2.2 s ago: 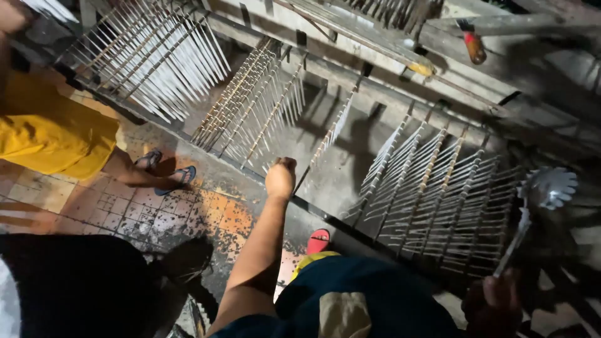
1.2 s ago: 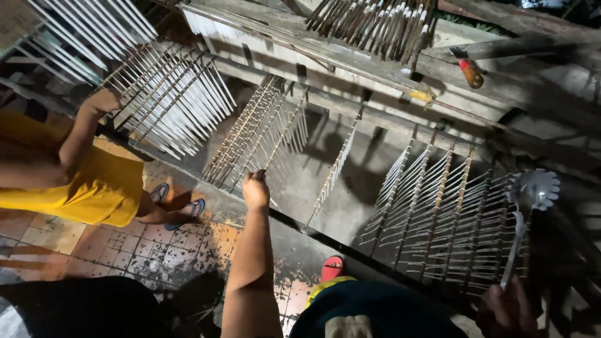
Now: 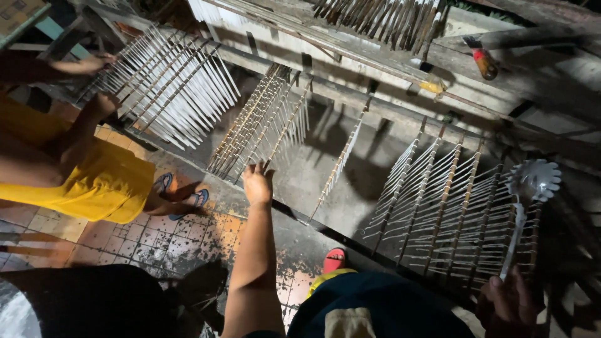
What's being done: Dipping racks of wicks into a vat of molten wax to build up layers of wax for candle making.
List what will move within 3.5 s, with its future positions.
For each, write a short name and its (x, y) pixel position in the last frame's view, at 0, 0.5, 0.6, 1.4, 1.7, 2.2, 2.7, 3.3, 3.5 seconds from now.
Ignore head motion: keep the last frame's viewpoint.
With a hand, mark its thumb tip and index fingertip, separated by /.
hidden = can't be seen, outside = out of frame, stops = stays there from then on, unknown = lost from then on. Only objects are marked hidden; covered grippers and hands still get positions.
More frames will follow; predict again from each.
wooden rod with hanging wax-coated wicks: (339, 164) (342, 158) (345, 153) (271, 266) outside outside outside outside outside
wax-coated pasta ladle: (521, 212) (553, 239) (573, 254) (533, 97) (218, 181) outside outside outside outside
left hand: (273, 167)/(261, 160) (331, 188)/(324, 185) (324, 184)/(326, 183) (193, 289)/(192, 272) outside outside outside outside outside
right hand: (492, 285)/(493, 279) (518, 303)/(509, 309) (527, 323)/(532, 322) (497, 200)/(489, 176) (272, 249)/(255, 227) outside outside outside outside

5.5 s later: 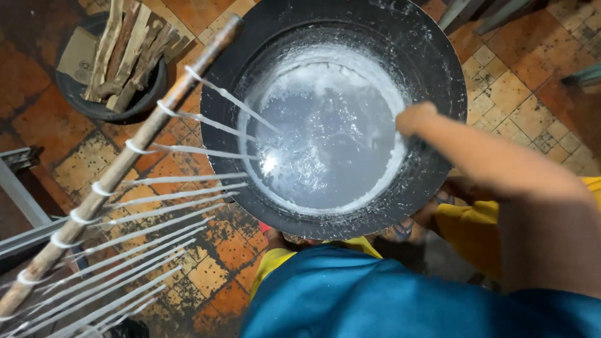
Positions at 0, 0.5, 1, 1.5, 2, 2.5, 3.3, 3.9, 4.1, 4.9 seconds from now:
wooden rod with hanging wax-coated wicks: hidden hidden (159, 181) (163, 169) (118, 72) (270, 22) (323, 144) (322, 130) (322, 132) (329, 122)
wax-coated pasta ladle: hidden (336, 110) (323, 119) (310, 127) (319, 189) (304, 166) (353, 201) (423, 146) (443, 156) (452, 137)
right hand: (404, 128)/(402, 127) (360, 129)/(352, 126) (389, 175)/(383, 175) (333, 140)/(323, 133) (341, 186)/(330, 189) (323, 186)/(321, 184) (390, 257)/(379, 233) (404, 204)/(415, 188) (410, 211)/(422, 195) (416, 193)/(429, 176)

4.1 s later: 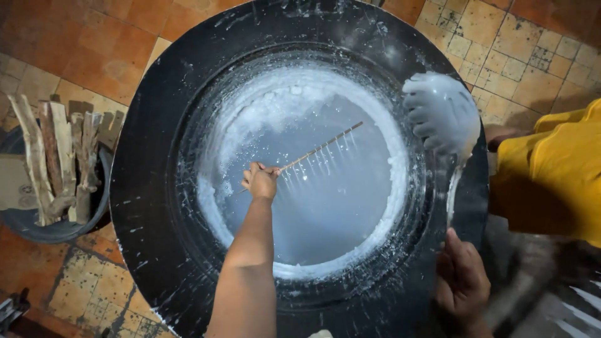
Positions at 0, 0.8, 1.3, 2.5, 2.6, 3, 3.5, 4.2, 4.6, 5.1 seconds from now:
wooden rod with hanging wax-coated wicks: (297, 161) (297, 158) (230, 124) outside outside (149, 337) (235, 268) (310, 199) (299, 171) (293, 180)
wax-coated pasta ladle: (457, 169) (468, 160) (553, 135) hidden hidden hidden outside (562, 109) (554, 110) (537, 98)
left hand: (276, 168)/(282, 173) (272, 171)/(271, 171) (185, 140)/(181, 134) outside outside outside (146, 313)/(163, 287) (291, 208)/(288, 206) (284, 175)/(284, 177) (279, 191)/(277, 190)
right hand: (444, 257)/(453, 234) (448, 249)/(456, 223) (481, 229)/(455, 211) unknown

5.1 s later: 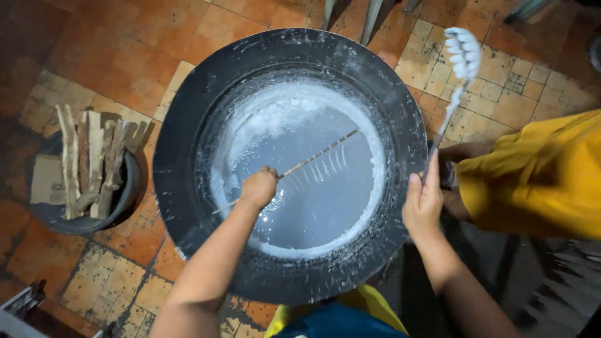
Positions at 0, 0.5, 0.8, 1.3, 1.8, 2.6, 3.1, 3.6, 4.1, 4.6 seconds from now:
wooden rod with hanging wax-coated wicks: (286, 173) (230, 146) (194, 156) (196, 171) (187, 180) (174, 192) (201, 191) (220, 178) (301, 193) (300, 175)
wax-coated pasta ladle: (454, 101) (397, 118) (356, 173) (353, 156) (349, 141) (335, 154) (312, 206) (327, 229) (352, 249) (348, 234)
left hand: (275, 180)/(273, 181) (214, 165)/(205, 161) (180, 177)/(163, 170) (179, 188)/(165, 194) (167, 201)/(158, 199) (163, 208)/(147, 210) (175, 205)/(173, 209) (186, 191)/(194, 191) (289, 203)/(285, 202) (286, 183)/(290, 184)
right hand: (416, 180)/(435, 156) (423, 170)/(414, 157) (383, 179)/(376, 180) (364, 155)/(349, 152) (378, 141)/(384, 151) (350, 162)/(344, 155) (333, 209)/(319, 211) (360, 238)/(355, 233) (399, 275)/(385, 266) (396, 269)/(381, 254)

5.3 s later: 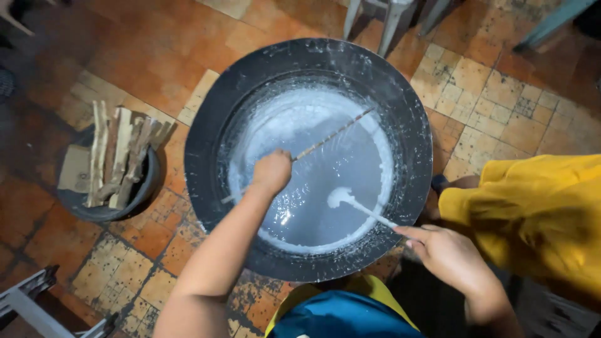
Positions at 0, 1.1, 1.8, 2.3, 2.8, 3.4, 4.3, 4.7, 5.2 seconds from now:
wooden rod with hanging wax-coated wicks: (299, 157) (241, 96) (221, 108) (236, 121) (245, 120) (265, 130) (316, 182) (315, 176) (287, 130)
wax-coated pasta ladle: (363, 209) (369, 175) (360, 177) (308, 179) (358, 211) (284, 213) (347, 223) (347, 220) (349, 212)
left hand: (283, 164)/(285, 164) (211, 104)/(217, 102) (193, 118)/(199, 109) (212, 129)/(217, 125) (220, 124)/(230, 123) (240, 136)/(250, 132) (304, 186)/(305, 188) (302, 181)/(305, 182) (272, 135)/(271, 137)
right hand: (412, 243)/(396, 227) (382, 171)/(383, 171) (383, 170)/(376, 173) (336, 185)/(326, 184) (374, 202)/(371, 205) (308, 220)/(300, 216) (386, 249)/(372, 239) (388, 246)/(373, 236) (392, 247)/(377, 228)

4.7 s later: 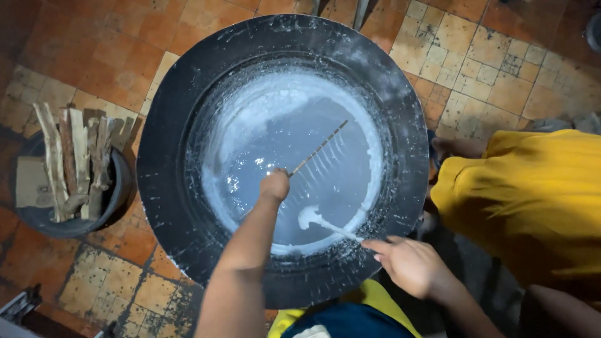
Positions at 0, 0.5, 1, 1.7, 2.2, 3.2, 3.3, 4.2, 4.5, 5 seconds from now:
wooden rod with hanging wax-coated wicks: (296, 170) (253, 135) (140, 70) (162, 125) (135, 119) (148, 142) (149, 144) (230, 163) (282, 188) (293, 171)
wax-coated pasta ladle: (333, 228) (334, 225) (340, 219) (339, 148) (342, 167) (336, 192) (344, 207) (310, 232) (335, 242) (339, 227)
left hand: (282, 178)/(286, 177) (236, 143)/(235, 145) (98, 70)/(110, 66) (132, 137)/(128, 139) (119, 133)/(97, 133) unknown
right hand: (380, 255)/(363, 243) (385, 261)/(366, 239) (384, 233)/(373, 225) (361, 151)/(354, 149) (371, 157)/(361, 161) (366, 185)/(364, 191) (369, 207)/(373, 207) (350, 249)/(337, 237) (383, 273)/(368, 259) (387, 261)/(372, 247)

